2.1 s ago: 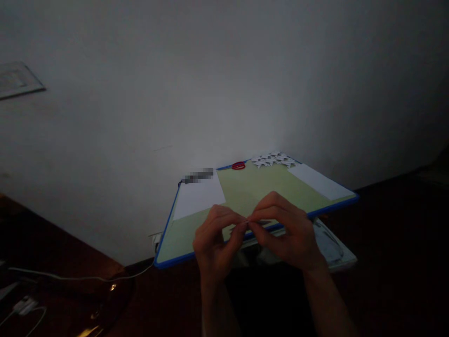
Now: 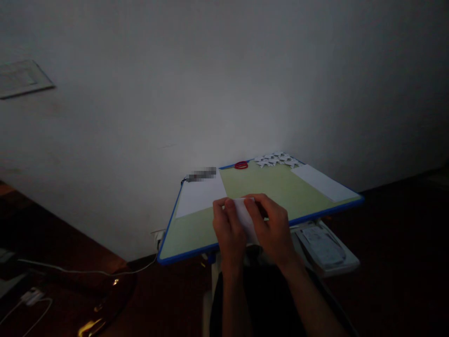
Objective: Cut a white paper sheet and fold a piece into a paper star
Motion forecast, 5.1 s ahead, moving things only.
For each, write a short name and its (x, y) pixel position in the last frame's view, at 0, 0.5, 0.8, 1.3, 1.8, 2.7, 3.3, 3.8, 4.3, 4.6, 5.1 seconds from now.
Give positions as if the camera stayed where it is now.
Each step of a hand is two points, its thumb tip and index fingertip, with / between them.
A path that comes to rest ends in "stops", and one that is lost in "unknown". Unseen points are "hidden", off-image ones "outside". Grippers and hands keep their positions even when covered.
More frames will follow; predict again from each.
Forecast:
folded white paper: (246, 219) (247, 220) (245, 221) (257, 216) (249, 207) (247, 207) (241, 208) (244, 202) (237, 205) (238, 206) (265, 209)
left hand: (229, 199)/(233, 207) (229, 198)/(232, 205) (228, 199)/(230, 205) (240, 202)/(248, 210) (245, 203)/(243, 207) (237, 200)/(232, 192) (229, 206)/(225, 196) (224, 215)/(222, 213) (234, 219)/(233, 213) (234, 216)/(235, 212) (268, 269)/(263, 221)
right hand: (247, 201)/(241, 205) (247, 201)/(242, 204) (244, 204)/(239, 206) (258, 191)/(263, 186) (243, 216)/(244, 185) (254, 199)/(254, 177) (255, 198)/(248, 193) (266, 203)/(262, 202) (269, 189)/(263, 185) (270, 191)/(265, 185) (277, 187)/(280, 179)

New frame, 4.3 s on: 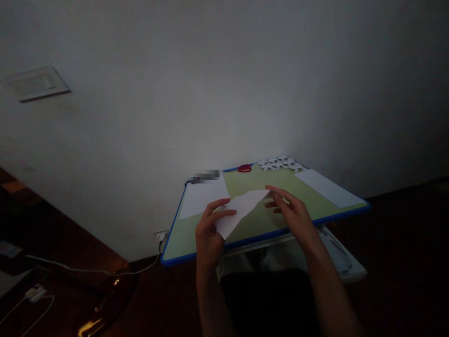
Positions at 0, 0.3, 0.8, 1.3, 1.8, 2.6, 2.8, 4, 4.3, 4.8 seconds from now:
folded white paper: (240, 208) (241, 209) (268, 213) (264, 208) (255, 211) (250, 218) (250, 219) (252, 216) (247, 220) (245, 222)
left hand: (237, 222)/(236, 215) (237, 219)/(238, 214) (270, 274)/(266, 225) (239, 207)/(235, 203) (253, 207)/(251, 201) (243, 203)/(245, 205) (246, 204)/(247, 205) (246, 207)/(250, 211) (230, 200)/(241, 198) (233, 203)/(235, 200)
right hand: (272, 193)/(266, 188) (274, 194)/(268, 189) (281, 191)/(284, 183) (279, 190)/(289, 176) (259, 204)/(273, 173) (258, 204)/(252, 202) (255, 206)/(255, 208) (259, 200)/(256, 199) (256, 212)/(242, 204) (249, 229)/(236, 213)

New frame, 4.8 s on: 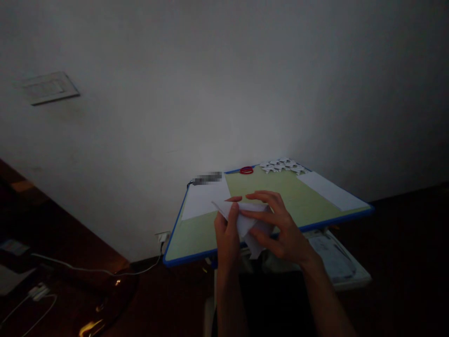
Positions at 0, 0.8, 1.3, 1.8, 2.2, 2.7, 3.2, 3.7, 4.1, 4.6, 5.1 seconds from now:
folded white paper: (248, 223) (258, 224) (260, 226) (260, 226) (259, 227) (258, 227) (265, 266) (267, 262) (268, 258) (272, 256) (273, 258)
left hand: (236, 204)/(238, 201) (254, 225)/(243, 207) (248, 220)/(244, 214) (248, 222)/(246, 215) (250, 227)/(249, 220) (248, 228)/(247, 223) (239, 226)/(237, 222) (234, 216)/(234, 210) (228, 218)/(226, 213) (223, 216)/(231, 219) (220, 216)/(226, 220)
right hand: (252, 230)/(240, 214) (261, 214)/(253, 206) (263, 216)/(258, 207) (264, 217)/(258, 205) (267, 217)/(261, 208) (267, 222)/(264, 220) (258, 233)/(264, 239) (258, 230)/(259, 232) (260, 231)/(257, 229) (266, 232)/(260, 227) (265, 233)/(263, 231)

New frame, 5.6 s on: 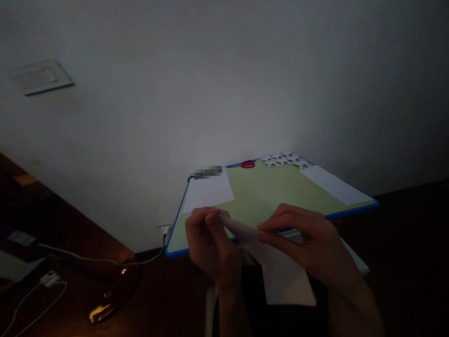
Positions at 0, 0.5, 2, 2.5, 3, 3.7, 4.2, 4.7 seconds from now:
folded white paper: (274, 260) (273, 260) (254, 236) (249, 234) (263, 214) (252, 203) (254, 205) (254, 208)
left hand: (211, 213)/(217, 216) (210, 216)/(215, 217) (226, 243)/(227, 241) (226, 262)/(227, 258) (235, 205)/(236, 197) (240, 199)/(239, 206) (243, 200)/(241, 208) (244, 200)/(240, 207)
right hand: (259, 237)/(260, 235) (262, 234)/(264, 232) (273, 239)/(261, 235) (271, 236)/(260, 239) (286, 218)/(279, 233) (268, 205)/(265, 207) (266, 203)/(265, 204) (267, 199)/(262, 206)

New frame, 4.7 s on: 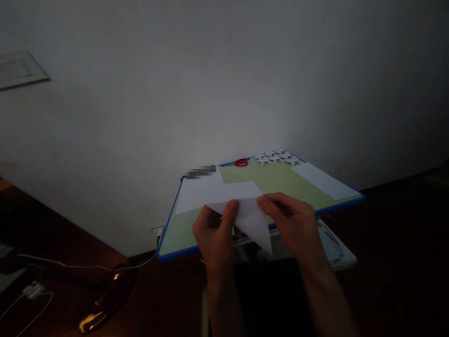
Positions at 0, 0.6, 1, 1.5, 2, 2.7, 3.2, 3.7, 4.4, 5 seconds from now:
folded white paper: (246, 207) (242, 209) (238, 209) (255, 195) (256, 190) (252, 190) (248, 200) (242, 201) (237, 207) (231, 207)
left hand: (236, 200)/(232, 207) (218, 200)/(225, 221) (208, 201)/(221, 211) (246, 194)/(257, 202) (245, 193)/(255, 209) (239, 193)/(245, 203) (231, 192)/(236, 201) (224, 198)/(228, 203) (214, 201)/(223, 211) (209, 202)/(218, 207)
right hand: (258, 198)/(254, 205) (259, 197)/(255, 205) (250, 201)/(248, 210) (269, 188)/(266, 196) (274, 187)/(270, 195) (270, 189)/(265, 196) (265, 189)/(261, 198) (257, 193)/(255, 203) (252, 196)/(250, 206) (244, 202)/(243, 212)

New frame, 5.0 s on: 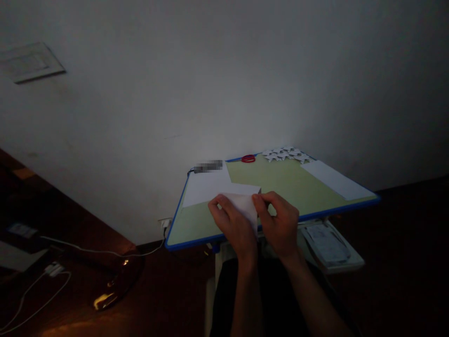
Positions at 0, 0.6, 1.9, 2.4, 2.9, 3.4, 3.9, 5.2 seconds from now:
folded white paper: (241, 201) (239, 204) (251, 189) (243, 199) (237, 198) (232, 208) (246, 197) (271, 183)
left hand: (218, 195)/(227, 201) (217, 193)/(224, 202) (235, 188)/(242, 201) (222, 191)/(231, 202) (216, 191)/(222, 199) (208, 199)/(212, 205) (224, 189)/(231, 205) (277, 218)/(268, 208)
right hand: (255, 196)/(253, 207) (253, 198)/(252, 210) (269, 191)/(264, 202) (261, 193)/(259, 205) (253, 198)/(252, 211) (248, 202)/(249, 214) (262, 194)/(259, 205) (291, 183)/(286, 190)

